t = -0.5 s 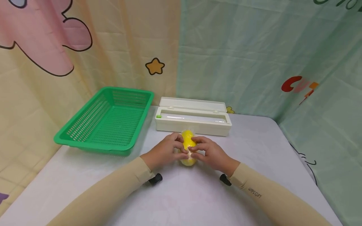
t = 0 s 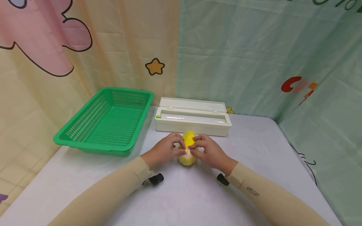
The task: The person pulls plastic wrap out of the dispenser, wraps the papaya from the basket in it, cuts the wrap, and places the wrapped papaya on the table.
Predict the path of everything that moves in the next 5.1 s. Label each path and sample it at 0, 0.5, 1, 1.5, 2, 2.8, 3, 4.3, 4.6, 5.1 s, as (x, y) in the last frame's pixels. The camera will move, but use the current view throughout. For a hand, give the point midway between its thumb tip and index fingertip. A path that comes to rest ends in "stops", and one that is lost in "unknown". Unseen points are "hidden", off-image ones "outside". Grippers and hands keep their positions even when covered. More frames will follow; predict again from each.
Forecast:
yellow papaya in plastic wrap: (188, 148) (189, 148) (192, 148) (193, 149) (194, 148) (197, 151) (197, 151) (197, 148) stops
left hand: (184, 153) (184, 150) (190, 153) (190, 149) (193, 152) (185, 145) (187, 145) (187, 166) (189, 164) (189, 169)
right hand: (189, 153) (189, 154) (193, 155) (198, 151) (201, 145) (204, 151) (202, 151) (199, 142) stops

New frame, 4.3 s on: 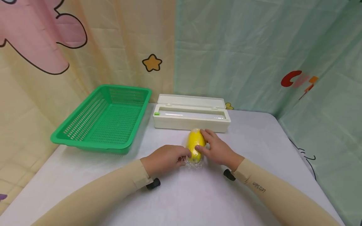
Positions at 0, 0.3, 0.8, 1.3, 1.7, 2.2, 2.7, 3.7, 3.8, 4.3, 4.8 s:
left hand: (186, 164) (188, 161) (188, 167) (187, 158) (189, 154) (189, 153) (189, 144) (190, 142) (191, 144) (193, 139) (195, 139)
right hand: (197, 139) (197, 139) (197, 141) (199, 145) (194, 158) (193, 151) (192, 147) (193, 148) (193, 147) (195, 138) (198, 138)

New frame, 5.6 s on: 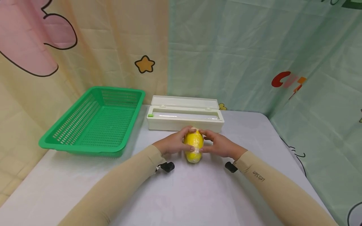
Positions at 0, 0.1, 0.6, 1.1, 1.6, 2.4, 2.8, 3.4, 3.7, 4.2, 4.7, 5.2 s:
yellow papaya in plastic wrap: (194, 146) (193, 146) (193, 146) (193, 146) (193, 145) (192, 146) (190, 146) (188, 148) (187, 149) (187, 149) stops
left hand: (194, 139) (194, 139) (193, 138) (193, 140) (191, 140) (193, 141) (190, 135) (184, 136) (182, 138) (183, 138) (179, 139) (180, 142)
right hand: (197, 141) (197, 141) (197, 141) (195, 140) (196, 140) (195, 139) (193, 138) (190, 144) (189, 146) (188, 147) (193, 143) (189, 144)

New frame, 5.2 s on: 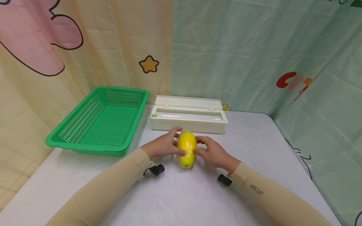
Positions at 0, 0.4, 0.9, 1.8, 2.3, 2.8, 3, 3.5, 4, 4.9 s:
left hand: (183, 142) (182, 145) (179, 144) (177, 144) (178, 146) (176, 146) (178, 147) stops
right hand: (192, 145) (187, 149) (187, 148) (184, 147) (182, 148) (180, 150) (181, 149) (183, 148) (186, 148) (188, 148)

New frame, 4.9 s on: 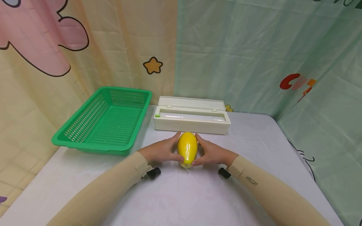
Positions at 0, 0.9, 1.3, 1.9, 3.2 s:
left hand: (182, 145) (181, 137) (186, 148) (189, 149) unknown
right hand: (191, 148) (199, 143) (193, 150) (196, 149) unknown

